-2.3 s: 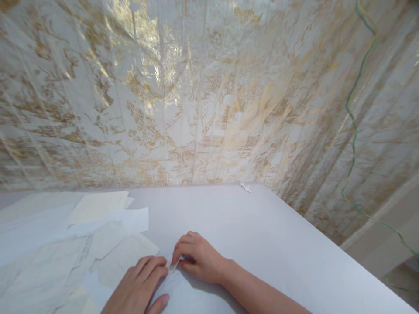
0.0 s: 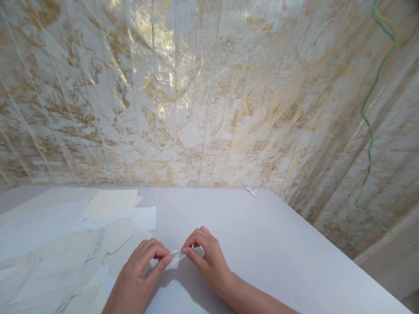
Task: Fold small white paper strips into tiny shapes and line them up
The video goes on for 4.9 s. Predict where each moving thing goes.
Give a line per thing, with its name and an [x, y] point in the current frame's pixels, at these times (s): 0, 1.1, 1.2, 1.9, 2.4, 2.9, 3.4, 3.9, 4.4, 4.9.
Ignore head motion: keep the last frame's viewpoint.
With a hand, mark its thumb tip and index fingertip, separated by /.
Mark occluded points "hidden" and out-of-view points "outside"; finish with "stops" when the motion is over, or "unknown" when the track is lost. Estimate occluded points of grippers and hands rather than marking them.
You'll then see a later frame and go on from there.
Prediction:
small folded white paper shape: [175, 257] [172, 256] [173, 257] [174, 261] [173, 258] [171, 255] [171, 254] [172, 251] [176, 251] [180, 250]
left hand: [171, 255]/[164, 267] [176, 255]/[169, 268] [177, 255]/[168, 271] [174, 258]/[166, 270] [173, 258]/[165, 268] [173, 254]/[163, 267] [171, 257]/[162, 267] [173, 257]/[165, 265] [177, 254]/[168, 274] [177, 258]/[175, 279]
right hand: [184, 243]/[186, 253] [176, 257]/[178, 260] [177, 256]/[179, 259] [178, 255]/[180, 256] [178, 253]/[179, 256] [178, 253]/[179, 259] [174, 256]/[176, 259] [175, 254]/[178, 259] [176, 253]/[178, 251] [180, 244]/[185, 252]

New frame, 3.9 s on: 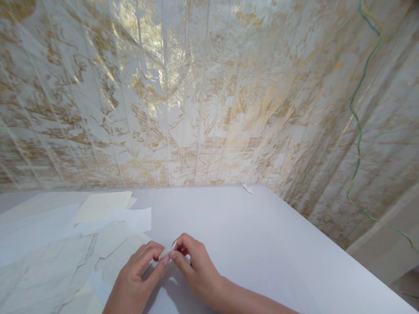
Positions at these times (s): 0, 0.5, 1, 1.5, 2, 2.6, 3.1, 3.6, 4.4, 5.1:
small folded white paper shape: [168, 252] [171, 252] [176, 251] [171, 258] [169, 258] [174, 250] [174, 252] [172, 257] [173, 248] [178, 254]
left hand: [169, 258]/[160, 267] [173, 255]/[164, 276] [173, 259]/[172, 280] [169, 255]/[165, 263] [168, 255]/[164, 263] [169, 255]/[172, 262] [176, 261]/[168, 270] [169, 254]/[165, 265] [173, 253]/[170, 272] [174, 263]/[168, 279]
right hand: [171, 255]/[173, 260] [172, 254]/[174, 252] [175, 245]/[181, 252] [167, 258]/[171, 262] [166, 257]/[174, 262] [173, 248]/[177, 258] [173, 254]/[176, 261] [170, 250]/[178, 258] [172, 250]/[176, 257] [177, 246]/[183, 251]

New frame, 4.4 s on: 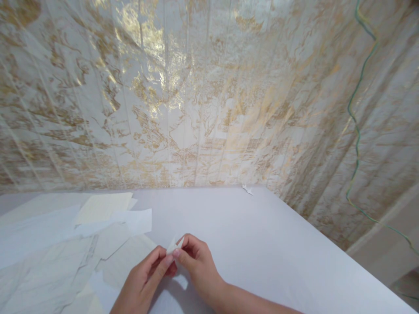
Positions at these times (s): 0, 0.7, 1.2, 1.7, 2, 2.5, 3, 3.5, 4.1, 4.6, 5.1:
small folded white paper shape: [174, 249] [178, 255] [172, 255] [172, 256] [172, 261] [172, 261] [176, 261] [178, 253] [179, 255] [173, 256] [168, 257]
left hand: [173, 254]/[170, 273] [174, 264]/[168, 280] [170, 259]/[168, 266] [170, 257]/[168, 265] [171, 256]/[164, 270] [173, 257]/[170, 267] [175, 255]/[169, 266] [171, 258]/[169, 265] [170, 262]/[165, 275] [170, 254]/[162, 271] [165, 248]/[156, 268]
right hand: [173, 251]/[177, 258] [177, 247]/[183, 251] [170, 255]/[174, 258] [170, 254]/[173, 262] [171, 260]/[167, 262] [173, 256]/[168, 263] [174, 258]/[169, 264] [173, 254]/[177, 261] [170, 255]/[176, 262] [171, 255]/[174, 242] [173, 258]/[170, 262]

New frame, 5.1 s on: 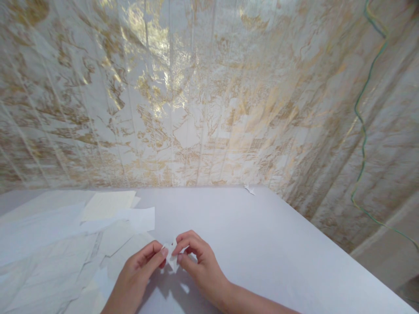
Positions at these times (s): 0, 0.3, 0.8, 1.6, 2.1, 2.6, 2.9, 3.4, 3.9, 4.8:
left hand: [168, 246]/[160, 266] [170, 251]/[163, 269] [174, 254]/[166, 269] [175, 253]/[169, 259] [172, 256]/[163, 247] [179, 260]/[172, 274] [180, 261]/[175, 270] [179, 259]/[177, 270] [181, 262]/[179, 272] [176, 260]/[174, 275]
right hand: [176, 257]/[174, 260] [176, 254]/[180, 255] [176, 252]/[184, 238] [174, 251]/[184, 253] [170, 259]/[177, 259] [175, 252]/[178, 260] [176, 248]/[178, 262] [180, 244]/[177, 248] [180, 247]/[184, 248] [175, 251]/[178, 261]

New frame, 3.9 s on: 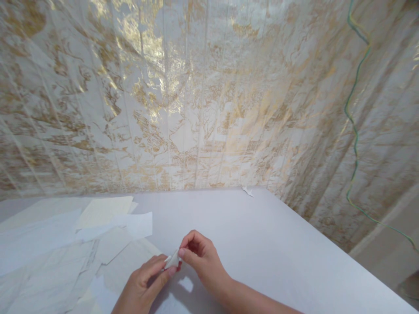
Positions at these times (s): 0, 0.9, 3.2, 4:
small folded white paper shape: [173, 260] [171, 262] [253, 197] [253, 197]
right hand: [177, 252]/[182, 253] [172, 257]/[176, 267] [183, 271]/[171, 257] [167, 290]/[157, 280]

